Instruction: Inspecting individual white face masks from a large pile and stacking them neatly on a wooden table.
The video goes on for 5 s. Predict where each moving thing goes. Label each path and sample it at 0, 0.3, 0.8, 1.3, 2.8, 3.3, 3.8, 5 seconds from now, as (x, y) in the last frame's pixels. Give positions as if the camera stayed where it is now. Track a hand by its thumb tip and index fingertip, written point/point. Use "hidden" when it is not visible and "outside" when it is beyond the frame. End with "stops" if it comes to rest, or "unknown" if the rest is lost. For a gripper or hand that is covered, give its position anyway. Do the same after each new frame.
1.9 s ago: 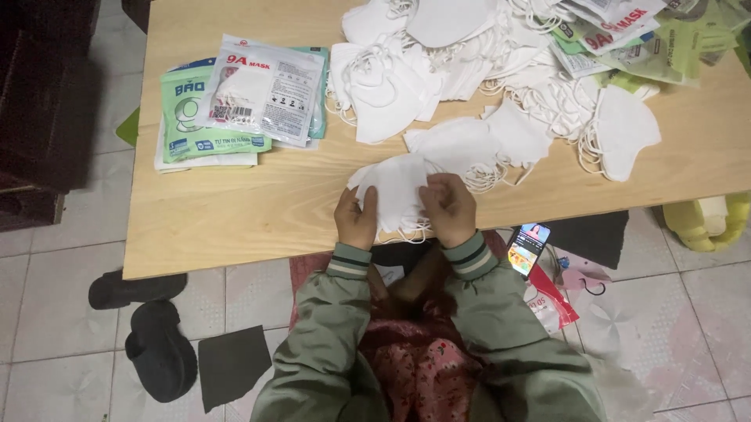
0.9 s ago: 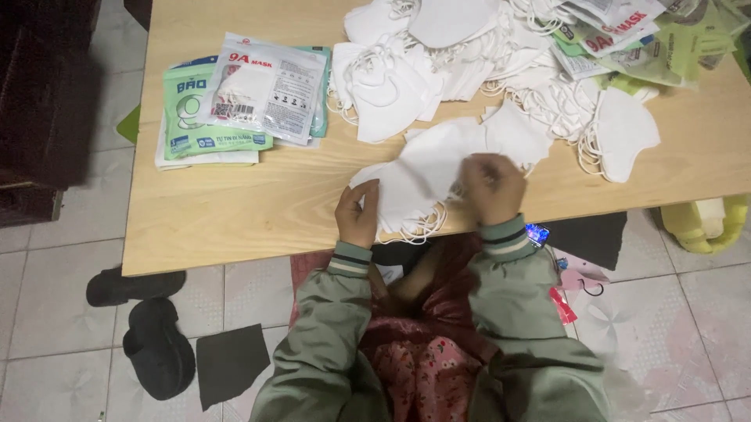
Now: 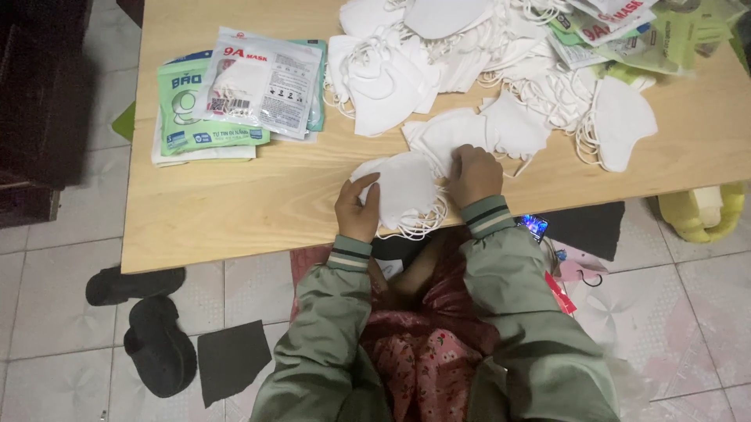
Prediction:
stack of white face masks: (399, 195) (398, 196) (397, 196) (391, 201) (393, 198) (397, 193) (385, 188) (381, 191)
white face mask: (452, 135) (452, 135) (453, 136) (404, 184) hidden hidden hidden hidden
white face mask: hidden hidden hidden hidden (407, 177) (404, 174) (388, 175) hidden
white face mask: hidden hidden hidden hidden (447, 130) (447, 130) (456, 129) (381, 176)
white face mask: hidden hidden hidden hidden hidden hidden (422, 137) (447, 152)
left hand: (373, 187)/(376, 175) (374, 186)/(376, 174) (372, 184)/(375, 173) (372, 183)/(371, 177) (372, 178)/(375, 173) (364, 182)/(363, 182) (356, 180)/(353, 184) (355, 179)/(360, 165)
right hand: (458, 164)/(457, 158) (455, 160)/(458, 150) (465, 157)/(463, 148) (417, 186)/(414, 180) (430, 169)/(428, 154) (449, 155)/(448, 141) (463, 145)/(464, 138) (468, 157)/(474, 152)

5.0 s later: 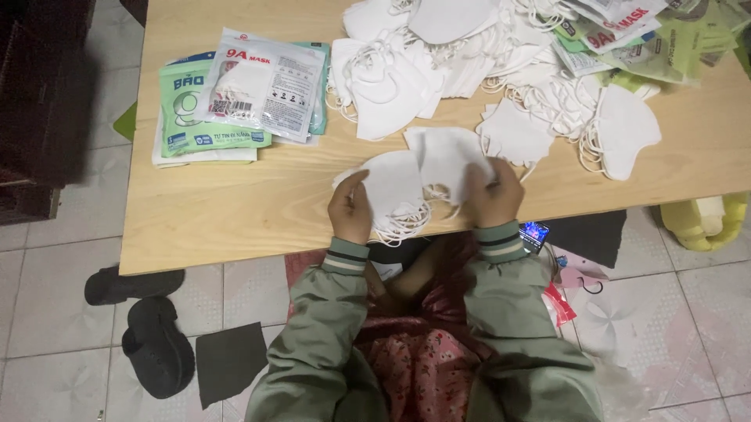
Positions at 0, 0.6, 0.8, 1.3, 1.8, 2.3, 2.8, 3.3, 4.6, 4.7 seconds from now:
white face mask: (452, 158) (399, 188) (397, 188) (398, 187) (398, 188) (399, 190) (397, 190) (397, 190) hidden hidden
white face mask: hidden (436, 143) (441, 143) (440, 142) (438, 145) (440, 146) (444, 147) (481, 134) (396, 193) (397, 192)
white face mask: hidden hidden hidden hidden hidden hidden hidden (422, 147) (441, 151) (441, 150)
right hand: (473, 165)/(479, 160) (446, 148)/(449, 140) (455, 153)/(469, 129) (453, 151)/(460, 120) (451, 152)/(454, 142) (450, 151)/(458, 127) (461, 143)/(464, 128) (491, 123)/(506, 112) (453, 154)/(470, 133) (455, 154)/(468, 135)

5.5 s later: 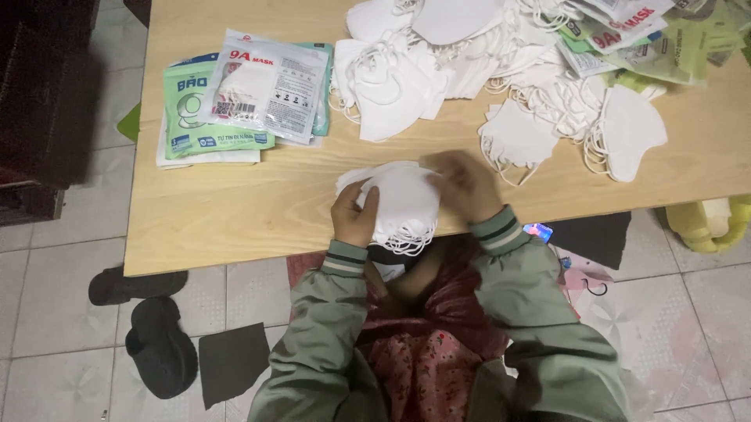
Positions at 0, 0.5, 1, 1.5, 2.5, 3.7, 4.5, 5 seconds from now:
stack of white face masks: (395, 207) (396, 208) (396, 209) (397, 206) (395, 206) (389, 206) (484, 155) (513, 149)
white face mask: (519, 135) (507, 134) (420, 169) (402, 195) hidden hidden hidden hidden
white face mask: hidden hidden (517, 138) (513, 133) (406, 195) hidden hidden hidden
white face mask: hidden hidden hidden hidden (512, 135) (404, 193) (492, 151) (513, 144)
white face mask: hidden hidden hidden hidden hidden hidden (362, 195) (401, 192)
left hand: (372, 189)/(371, 180) (372, 191)/(376, 179) (367, 186)/(377, 180) (373, 186)/(374, 180) (373, 188)/(377, 183) (369, 186)/(370, 184) (323, 200)/(322, 195) (366, 185)/(367, 186)
right hand: (424, 174)/(430, 157) (510, 154)/(515, 145) (460, 173)/(454, 172) (486, 150)/(500, 138) (407, 221)/(401, 215) (399, 218)/(400, 198) (463, 191)/(454, 160) (525, 152)/(554, 137)

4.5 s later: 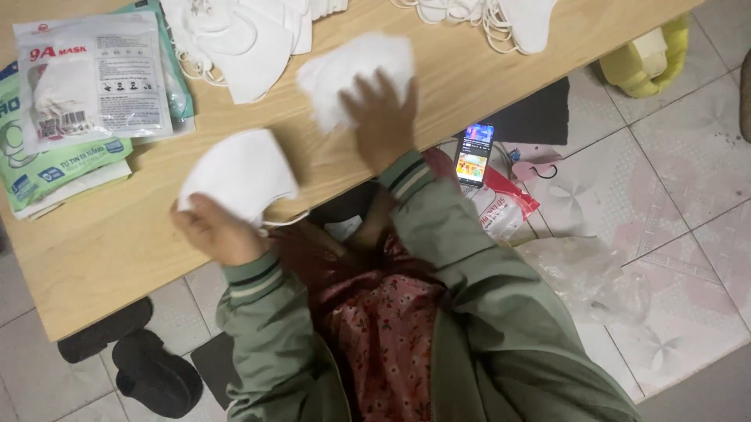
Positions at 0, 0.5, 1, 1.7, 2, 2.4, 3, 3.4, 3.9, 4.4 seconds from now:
stack of white face masks: (356, 80) (377, 64) (371, 63) stops
white face mask: (366, 70) (386, 53) (377, 52) (293, 152) (291, 154) hidden hidden hidden hidden hidden
white face mask: (241, 176) (293, 153) (299, 154) hidden hidden hidden hidden hidden hidden hidden
white face mask: hidden hidden hidden (384, 53) (385, 54) (301, 147) (303, 145) (308, 144) hidden hidden
white face mask: hidden hidden hidden hidden hidden (374, 56) (374, 56) (374, 57) (324, 133) (326, 135)
left hand: (191, 200)/(194, 193) (249, 159)/(252, 159) (262, 162)/(259, 142) (273, 163)/(273, 145) (273, 163)/(273, 146) (273, 155)/(264, 145) (271, 163)/(247, 138) (276, 162)/(269, 141) (266, 156)/(268, 142) (271, 157)/(269, 146)
right hand: (365, 125)/(341, 93) (405, 58)/(433, 26) (402, 48)/(412, 29) (378, 87)/(384, 68) (388, 75)/(388, 69) (301, 174)/(309, 180) (385, 89)/(383, 82) (378, 96)/(379, 88) (322, 162)/(314, 156) (360, 131)/(382, 96)

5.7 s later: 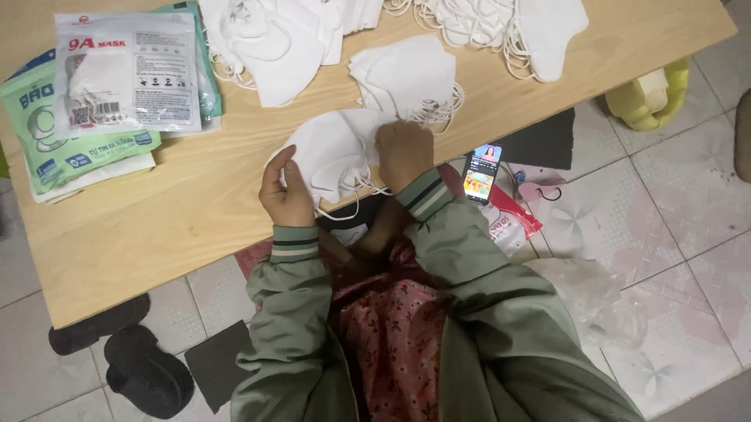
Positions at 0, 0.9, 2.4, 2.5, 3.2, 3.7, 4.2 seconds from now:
white face mask: hidden (413, 71) (336, 152) (333, 152) (339, 159) (339, 160) hidden
white face mask: hidden hidden (406, 70) (406, 70) (406, 67) (405, 68) (337, 156)
small stack of white face masks: (324, 162) (328, 165) (330, 168) (327, 168) (336, 170) stops
left hand: (289, 164)/(291, 150) (302, 164)/(296, 154) (295, 162)/(300, 154) stops
right hand: (378, 143)/(382, 144) (352, 141)/(345, 135) (337, 181)/(329, 177) (320, 200)/(316, 188) (415, 95)/(408, 84) (411, 100)/(411, 92) (351, 156)/(344, 149)

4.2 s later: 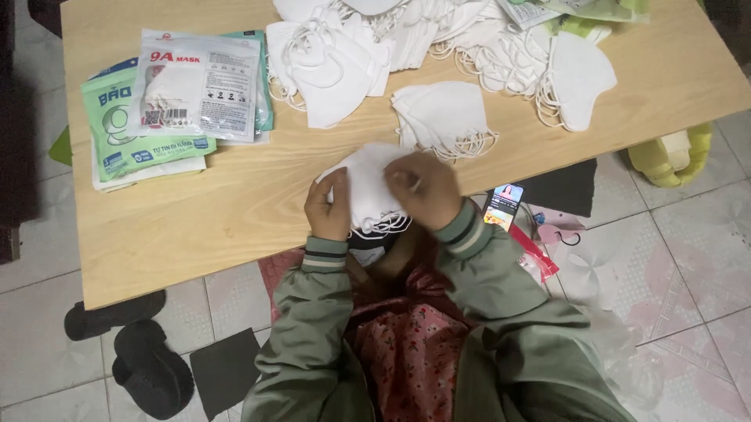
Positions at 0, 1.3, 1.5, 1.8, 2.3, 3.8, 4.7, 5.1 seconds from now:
white face mask: (446, 110) (445, 105) (447, 106) (400, 141) (375, 177) hidden hidden hidden
white face mask: hidden hidden hidden (443, 106) (443, 106) (443, 110) (370, 163) (380, 167)
left hand: (340, 178)/(344, 170) (340, 177)/(338, 169) (340, 177)/(339, 170) (340, 177)/(339, 170) (342, 177)/(341, 170) (342, 181)/(340, 174) (348, 167)/(326, 146) (353, 174)/(317, 143)
right hand: (390, 178)/(384, 172) (440, 136)/(445, 121) (447, 130)/(444, 123) (410, 160)/(403, 148) (415, 139)/(416, 126) (452, 119)/(451, 113) (419, 142)/(419, 123) (452, 120)/(483, 90)

